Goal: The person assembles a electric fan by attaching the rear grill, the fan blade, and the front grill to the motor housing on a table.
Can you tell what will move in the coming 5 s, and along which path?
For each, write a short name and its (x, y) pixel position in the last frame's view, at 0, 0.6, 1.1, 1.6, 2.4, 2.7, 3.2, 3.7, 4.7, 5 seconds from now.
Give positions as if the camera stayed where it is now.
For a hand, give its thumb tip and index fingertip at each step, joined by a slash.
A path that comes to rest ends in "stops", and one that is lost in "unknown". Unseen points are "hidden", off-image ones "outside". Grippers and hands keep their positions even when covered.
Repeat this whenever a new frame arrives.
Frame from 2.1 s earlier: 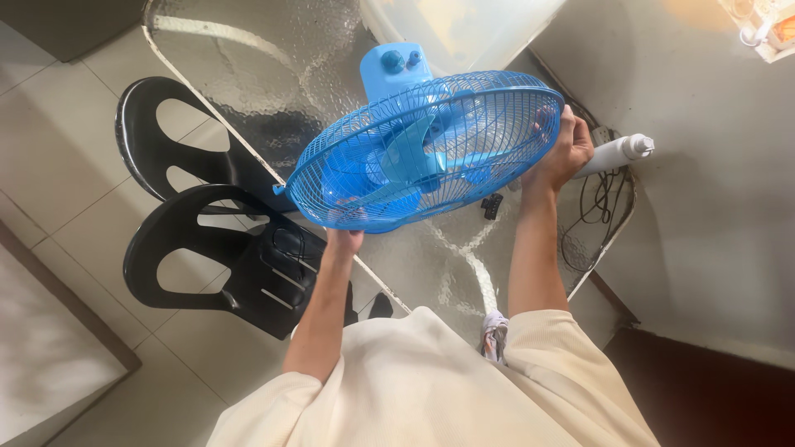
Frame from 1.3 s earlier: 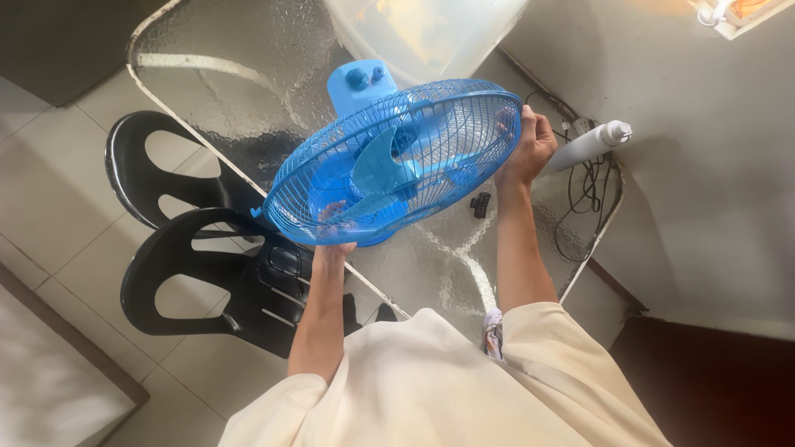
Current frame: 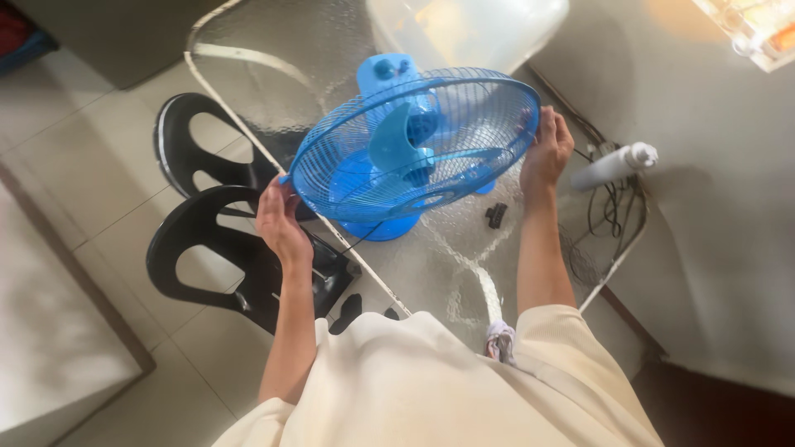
blue electric table fan: (410, 147) (404, 149) (410, 148) (398, 141) (401, 157) (402, 160) (396, 158) (411, 159) (418, 129) (419, 136)
left hand: (272, 191)/(283, 180) (268, 168)/(280, 167) (266, 168)/(285, 157) (258, 166)/(280, 150) (359, 213)/(363, 203) (343, 207)/(356, 204) (353, 208)/(363, 207) (358, 207)/(362, 210) (389, 168)/(340, 118) (404, 149)/(354, 90)
right hand: (552, 111)/(539, 117) (543, 123)/(525, 124) (542, 125)/(533, 115) (533, 120)/(527, 119) (468, 178)/(462, 171) (467, 173)/(462, 169) (463, 170)/(460, 164) (468, 170)/(463, 165) (547, 107)/(529, 91) (530, 109)/(534, 93)

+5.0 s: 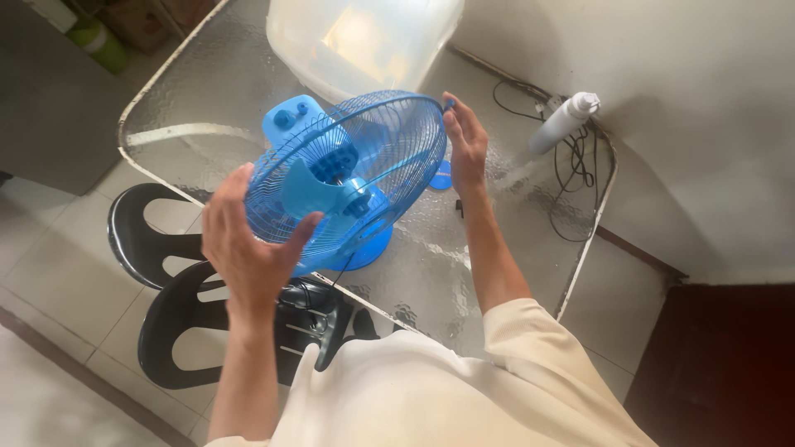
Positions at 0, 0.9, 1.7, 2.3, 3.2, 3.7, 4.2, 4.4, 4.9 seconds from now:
blue electric table fan: (343, 181) (335, 192) (339, 200) (327, 192) (338, 194) (360, 175) (370, 174) (370, 174) (367, 168)
left hand: (323, 210)/(251, 170) (221, 195)/(220, 177) (233, 192)/(232, 182) (178, 208)/(217, 189) (144, 190)/(233, 171) (176, 163)/(265, 166) (195, 155)/(271, 169) (206, 154)/(273, 168) (212, 174)/(257, 169)
right hand: (448, 115)/(449, 96) (484, 81)/(417, 90) (427, 156)/(379, 126) (452, 92)/(387, 90) (451, 126)/(421, 110) (469, 116)/(438, 111) (478, 133)/(439, 138) (476, 130)/(440, 125) (485, 133)/(449, 131)

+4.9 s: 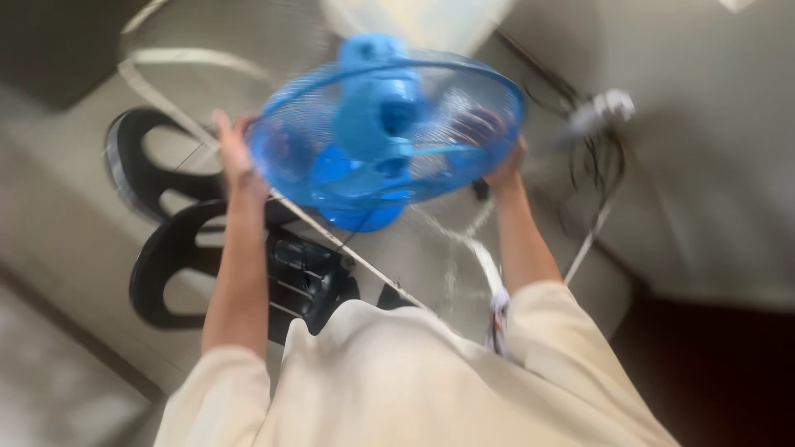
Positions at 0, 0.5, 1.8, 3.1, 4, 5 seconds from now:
blue electric table fan: (385, 134) (334, 128) (390, 145) (378, 175) (383, 138) (381, 140)
left hand: (216, 115)/(265, 117) (261, 184)/(296, 167) (412, 121)/(396, 55) (217, 174)/(241, 168) (303, 186)/(309, 188) (300, 186)/(305, 183)
right hand: (514, 116)/(475, 108) (462, 137)/(444, 140) (451, 132)/(440, 134) (452, 184)/(447, 176) (505, 123)/(497, 117) (506, 119)/(497, 117)

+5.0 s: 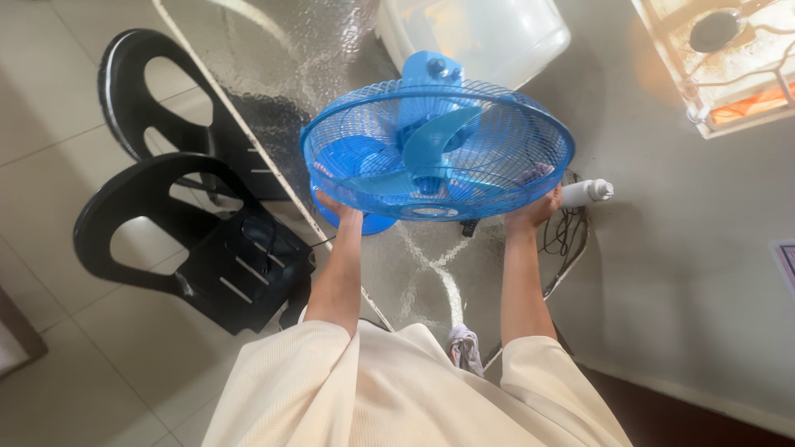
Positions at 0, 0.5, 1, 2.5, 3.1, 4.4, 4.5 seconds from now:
blue electric table fan: (432, 149) (427, 147) (441, 151) (442, 163) (447, 149) (460, 169) (463, 170)
left hand: (335, 164)/(339, 163) (338, 169)/(327, 166) (353, 193)/(360, 194) (364, 214)/(371, 207) (405, 262)/(401, 204) (411, 211)/(416, 233) (412, 210)/(416, 231)
right hand: (549, 169)/(543, 165) (575, 157)/(575, 128) (586, 110)/(569, 95) (405, 241)/(384, 237) (403, 225)/(397, 216) (409, 264)/(414, 260) (411, 265)/(413, 260)

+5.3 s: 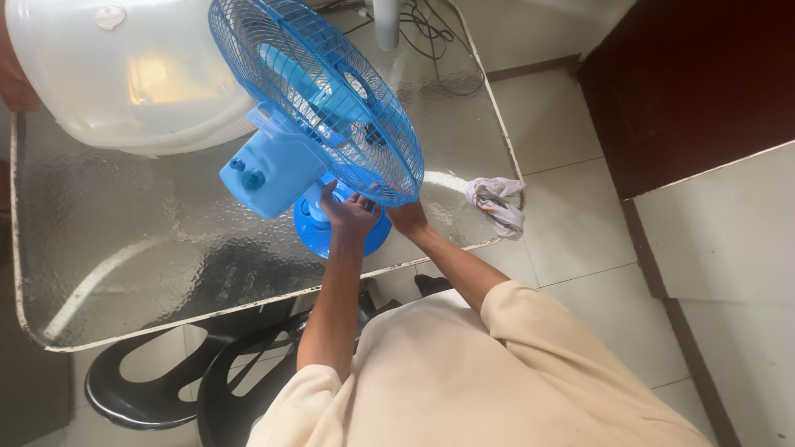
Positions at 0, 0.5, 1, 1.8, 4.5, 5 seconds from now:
blue electric table fan: (313, 117) (310, 116) (315, 112) (315, 109) (339, 133) (334, 134)
left hand: (332, 180)/(364, 179) (338, 182)/(372, 173) (326, 192)/(321, 185) (284, 107)/(248, 78) unknown
right hand: (384, 198)/(379, 190) (385, 195)/(387, 196) (382, 189)/(380, 184) (378, 187)/(378, 179) (365, 147)/(349, 160) (367, 155)/(350, 158)

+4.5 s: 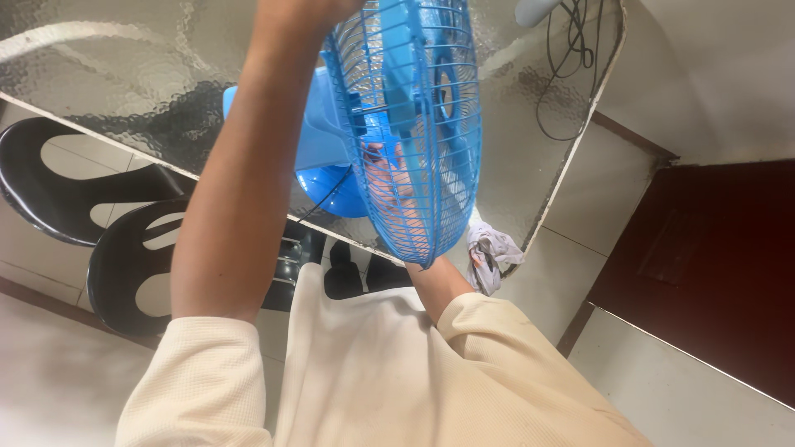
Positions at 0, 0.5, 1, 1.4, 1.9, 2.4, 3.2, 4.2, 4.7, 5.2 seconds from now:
blue electric table fan: (388, 114) (381, 116) (326, 118) (335, 134) (370, 169) (367, 111) (305, 147) (274, 138) (279, 153) (276, 157)
right hand: (403, 149)/(378, 150) (399, 162)/(380, 153) (410, 203)/(395, 198) (377, 215)/(365, 212) (468, 100)/(445, 95) outside (510, 140)/(510, 88) (411, 129)/(444, 42) (413, 126)/(443, 48) (416, 96)/(425, 75)

